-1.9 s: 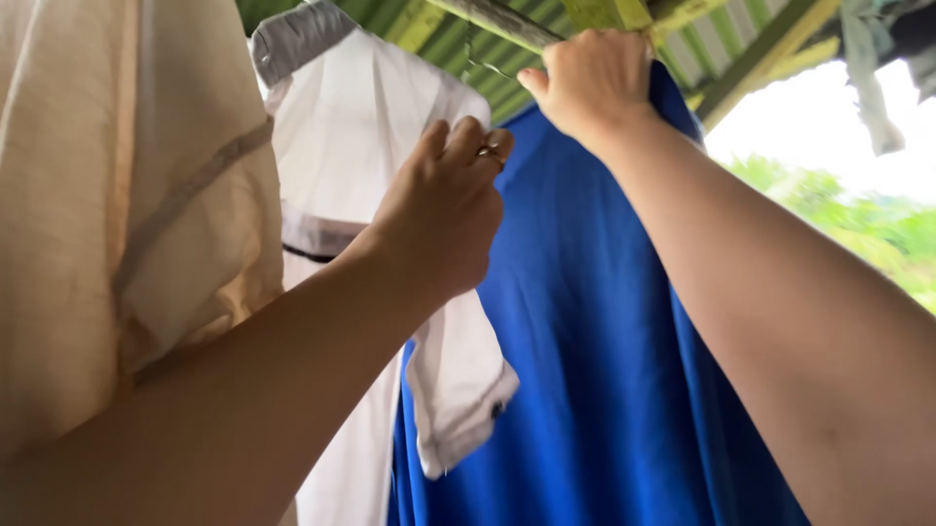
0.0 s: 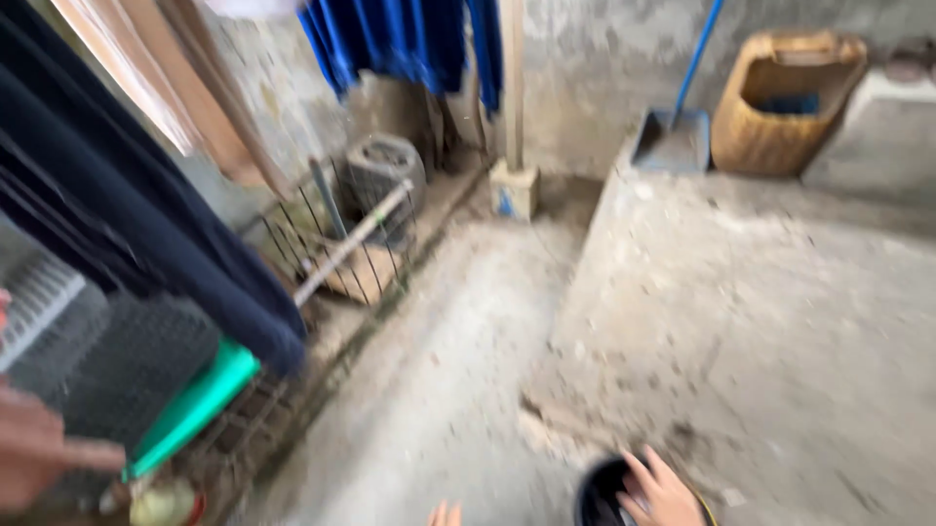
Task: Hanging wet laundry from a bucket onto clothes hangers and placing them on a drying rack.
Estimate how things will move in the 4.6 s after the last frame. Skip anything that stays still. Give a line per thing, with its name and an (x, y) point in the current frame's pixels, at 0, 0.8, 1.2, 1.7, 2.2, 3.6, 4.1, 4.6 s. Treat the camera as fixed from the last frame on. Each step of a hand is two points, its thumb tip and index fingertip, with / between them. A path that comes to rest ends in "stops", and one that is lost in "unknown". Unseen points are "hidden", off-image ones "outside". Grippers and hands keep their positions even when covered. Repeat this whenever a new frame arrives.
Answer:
black shorts: hidden (695, 507) (695, 507) (695, 507) (695, 507) outside (654, 507) (669, 497)
left hand: outside/(466, 492) outside outside (645, 525)/(611, 508) outside/(647, 518) unknown
right hand: (616, 489)/(620, 442) outside outside (681, 485)/(674, 462) (644, 484)/(643, 463) (699, 515)/outside (675, 503)/outside (724, 512)/(700, 505)

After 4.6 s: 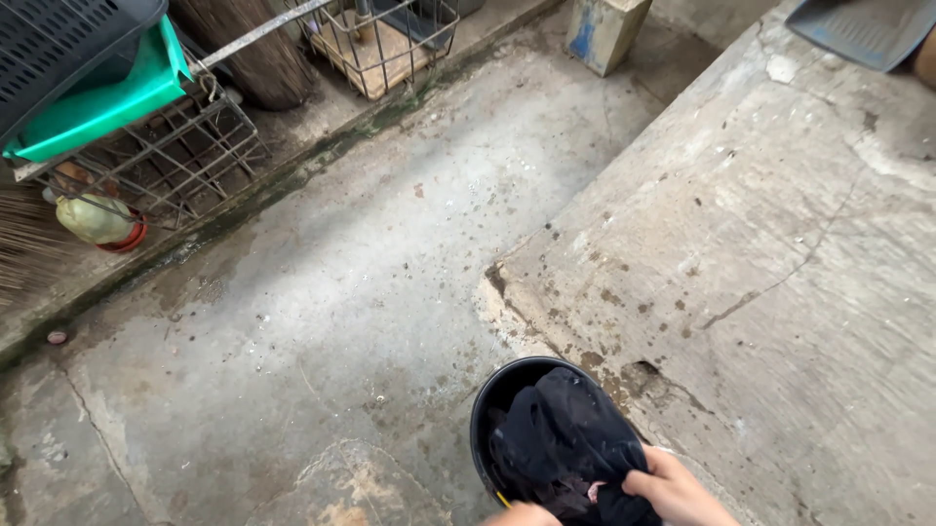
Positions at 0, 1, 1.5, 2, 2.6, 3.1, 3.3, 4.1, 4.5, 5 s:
black shorts: (570, 446) (574, 419) (580, 374) (622, 384) (699, 282) (772, 284) (729, 316) (642, 389) (646, 386) (667, 381)
left hand: outside (728, 485)/(714, 459) (486, 445)/(500, 379) (633, 453)/(592, 317) (727, 317)/(659, 224) (705, 230)/(772, 134) (735, 231)/(722, 192) (665, 240)/(647, 209) (662, 229)/(653, 218) (674, 226)/(662, 208)
right hand: (624, 486)/(601, 468) (590, 513)/(592, 463) (659, 368)/(659, 347) (612, 376)/(613, 341) (651, 383)/(621, 316) (785, 363)/(620, 320) (740, 314)/(624, 316) (591, 313)/(598, 280) (588, 289)/(592, 290) (595, 285)/(610, 284)

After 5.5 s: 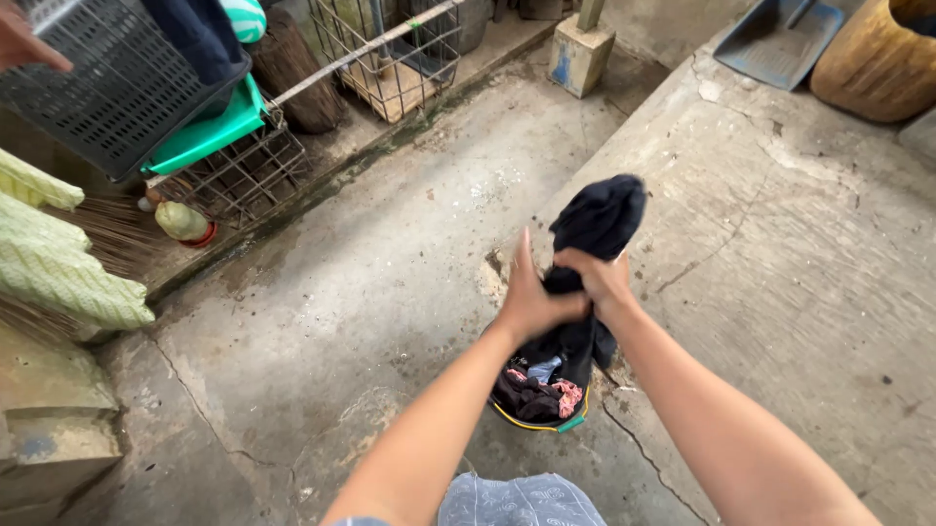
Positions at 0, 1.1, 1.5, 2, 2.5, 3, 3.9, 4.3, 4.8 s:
black shorts: (588, 270) (579, 252) (578, 221) (585, 223) (569, 241) (555, 278) (559, 270) stops
left hand: (587, 302)/(521, 230) (579, 297)/(572, 273) (582, 299)/(555, 258) (595, 360)/(552, 272) (579, 353)/(572, 315) (575, 330)/(565, 301) (571, 332)/(561, 310) stops
right hand: (560, 256)/(577, 234) (566, 306)/(564, 262) (544, 329)/(543, 291) (562, 323)/(569, 291) (557, 330)/(555, 300) (606, 330)/(552, 321) (530, 369)/(527, 353) (534, 366)/(532, 355) (534, 356)/(529, 342)

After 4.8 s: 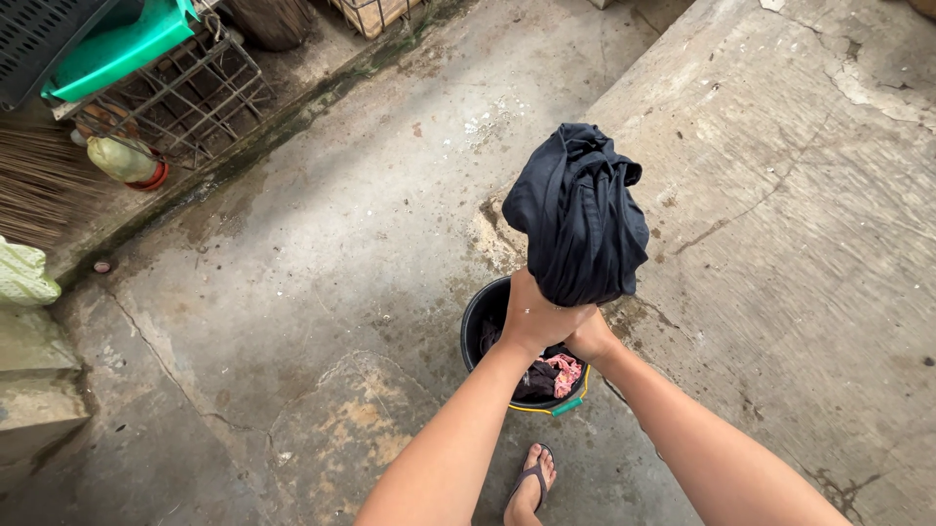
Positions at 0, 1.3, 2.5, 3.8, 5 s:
black shorts: (578, 219) (566, 271) (187, 434) outside outside
left hand: (596, 300)/(581, 268) (575, 269)/(568, 273) (44, 456)/(81, 469) outside outside
right hand: (546, 320)/(540, 303) (626, 264)/(599, 263) (126, 315)/(170, 319) (16, 472)/(16, 465) outside

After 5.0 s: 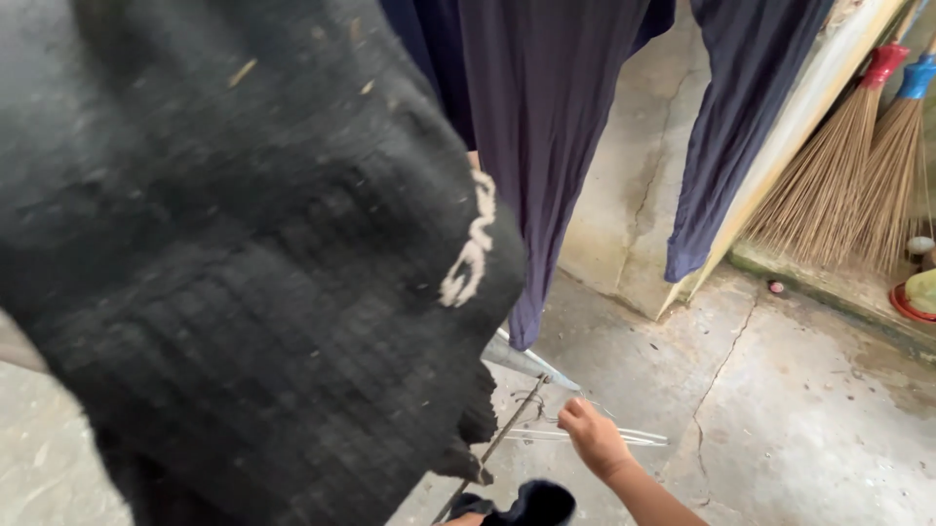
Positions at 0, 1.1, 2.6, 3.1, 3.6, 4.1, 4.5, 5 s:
black shorts: (524, 506) outside outside (487, 512) (495, 480) (496, 498) (502, 519) outside
wire clothes hanger: (563, 435) (576, 454) (598, 459) (583, 437) (593, 449) (523, 427) (550, 465) (565, 491)
left hand: (490, 525)/(502, 499) (467, 499)/(479, 447) (460, 493)/(469, 440) (477, 400)/(479, 388) (476, 398)/(475, 401) (486, 420)/(482, 432) (493, 431)/(489, 445) (518, 446)/(498, 459)
right hand: (564, 424)/(563, 421) (523, 440)/(518, 419) (542, 389)/(541, 369) (531, 400)/(514, 381) (533, 393)/(533, 400) (543, 401)/(537, 397) (538, 429)/(550, 412) (527, 456)/(542, 416)

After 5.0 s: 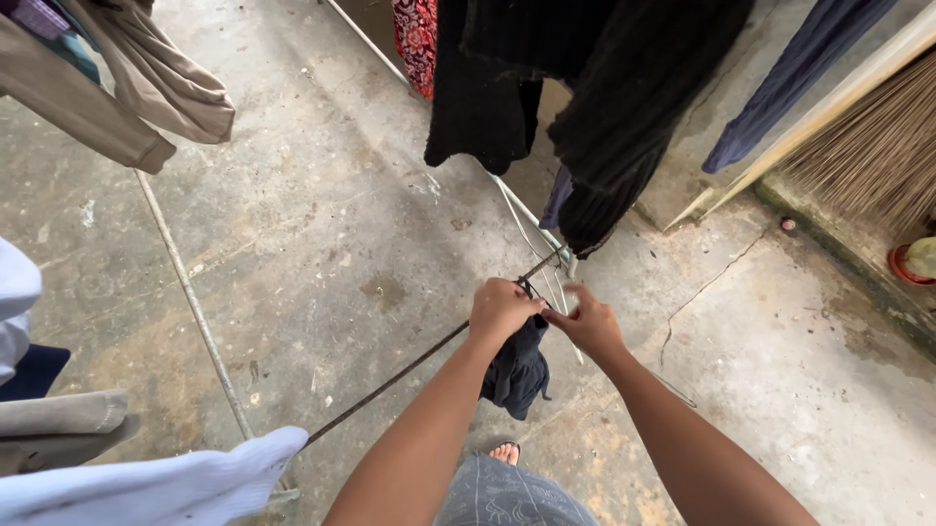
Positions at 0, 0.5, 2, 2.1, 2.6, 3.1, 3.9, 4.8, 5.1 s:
black shorts: (516, 368) (504, 387) (756, 486) (810, 502) outside outside outside outside outside
wire clothes hanger: (592, 339) (579, 349) outside outside outside outside outside outside outside
left hand: (545, 303)/(523, 311) (516, 331)/(515, 328) (900, 514)/outside (892, 434)/(927, 483) outside outside outside outside outside
right hand: (547, 318)/(568, 289) (549, 312)/(556, 310) (791, 512)/(806, 517) outside outside outside outside outside outside

